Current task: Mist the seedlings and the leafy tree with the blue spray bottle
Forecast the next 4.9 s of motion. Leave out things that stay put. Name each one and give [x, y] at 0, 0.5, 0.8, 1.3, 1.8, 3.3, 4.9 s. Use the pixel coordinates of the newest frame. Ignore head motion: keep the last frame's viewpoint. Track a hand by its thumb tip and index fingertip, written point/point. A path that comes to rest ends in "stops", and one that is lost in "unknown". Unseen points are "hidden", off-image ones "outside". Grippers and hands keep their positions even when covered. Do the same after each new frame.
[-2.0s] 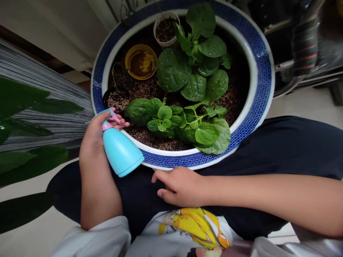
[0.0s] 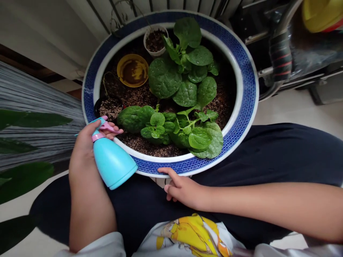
blue spray bottle with pink nozzle: [111, 160] [112, 160] [112, 160] [112, 160] [118, 173] [152, 186] [155, 177]
left hand: [103, 122]/[107, 117] [103, 121]/[107, 117] [103, 121]/[107, 117] [103, 122]/[107, 118] [114, 130]/[112, 124] [160, 144]/[163, 151] [153, 154]/[154, 163]
right hand: [165, 187]/[159, 171] [177, 194]/[166, 169] [181, 186]/[174, 164] [191, 186]/[182, 166] [191, 193]/[185, 196] [183, 207]/[174, 206] [171, 214]/[171, 209]

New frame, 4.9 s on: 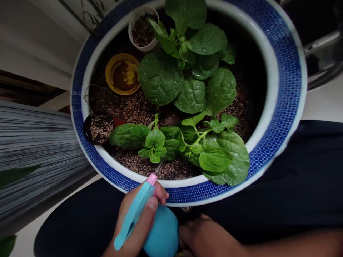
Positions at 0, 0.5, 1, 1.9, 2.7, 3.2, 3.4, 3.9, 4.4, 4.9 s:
blue spray bottle with pink nozzle: [157, 224] [170, 224] [178, 210] [182, 213] [164, 202] [203, 199] hidden [224, 154] [224, 142] [225, 140]
left hand: [152, 189]/[156, 195] [182, 179]/[184, 184] [192, 161]/[192, 175] [196, 163]/[196, 174] [168, 171]/[169, 146] unknown
right hand: [184, 256]/[183, 244] [184, 250]/[190, 241] [180, 246]/[196, 248] outside [181, 249]/[181, 233] [166, 243]/[174, 105] unknown

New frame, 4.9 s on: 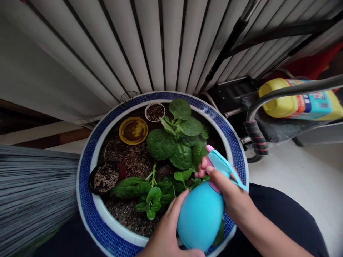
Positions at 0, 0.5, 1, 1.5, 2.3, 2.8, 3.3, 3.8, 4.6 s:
blue spray bottle with pink nozzle: [203, 207] [197, 219] [201, 224] [200, 227] [197, 225] [198, 230] stops
left hand: outside/[187, 191] outside/[189, 199] outside/[192, 199] outside/[193, 200] outside/[195, 200] outside/[198, 205] outside/[201, 208] outside/[198, 206] outside/[199, 210]
right hand: [205, 164]/[199, 160] [186, 195]/[181, 191] [191, 203]/[180, 195] [189, 202]/[182, 199] [183, 193]/[182, 191] [179, 196]/[183, 204] [182, 200]/[181, 201] [185, 196]/[185, 200] [188, 205]/[179, 176]

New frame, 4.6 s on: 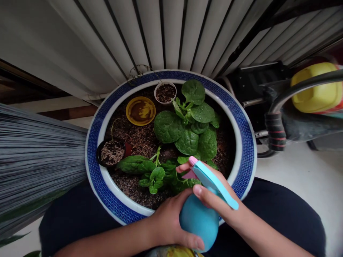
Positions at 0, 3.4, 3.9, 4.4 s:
blue spray bottle with pink nozzle: [200, 211] outside [185, 256] outside
left hand: [206, 253]/[200, 192] outside/[185, 236] outside/[183, 232] outside/[202, 238]

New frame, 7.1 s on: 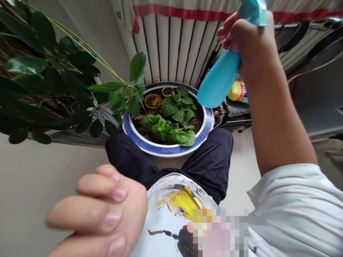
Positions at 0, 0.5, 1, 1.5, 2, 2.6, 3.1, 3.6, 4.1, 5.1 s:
blue spray bottle with pink nozzle: [225, 68] [187, 154] [185, 161] [177, 162] [178, 162] [183, 164] [173, 164] [160, 159] [157, 157] [180, 158]
left hand: [94, 247]/[117, 229] [178, 150]/[183, 150] [179, 156]/[184, 158] [173, 153]/[179, 156] [176, 154]/[181, 155] [194, 166]/[186, 142] [178, 149]/[179, 148] [159, 141]/[158, 138] [152, 135]/[152, 133] [188, 142]/[187, 144]
right hand: [233, 28]/[223, 27] [188, 135]/[186, 136] [188, 140]/[185, 144] [167, 147]/[167, 148] [172, 155]/[169, 136] [177, 164]/[178, 163] [170, 162]/[170, 160] [158, 164]/[158, 149] [163, 164]/[162, 153] [211, 148]/[209, 145]

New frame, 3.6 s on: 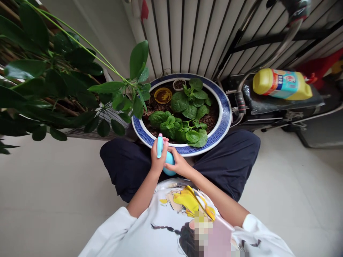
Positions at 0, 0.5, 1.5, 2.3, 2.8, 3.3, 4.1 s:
blue spray bottle with pink nozzle: [167, 161] [164, 157] [188, 161] [179, 150] [170, 143] [167, 138] [170, 138]
left hand: [166, 142]/[166, 139] [159, 135]/[160, 132] [198, 144]/[197, 147] [178, 129]/[179, 127] [173, 124]/[173, 123] [172, 138]/[169, 120] [174, 135]/[172, 125]
right hand: [164, 165]/[165, 149] [170, 165]/[170, 154] [225, 152]/[223, 148] [223, 151]/[219, 150] [222, 150]/[218, 150] [220, 148]/[217, 149] [220, 147]/[217, 149]

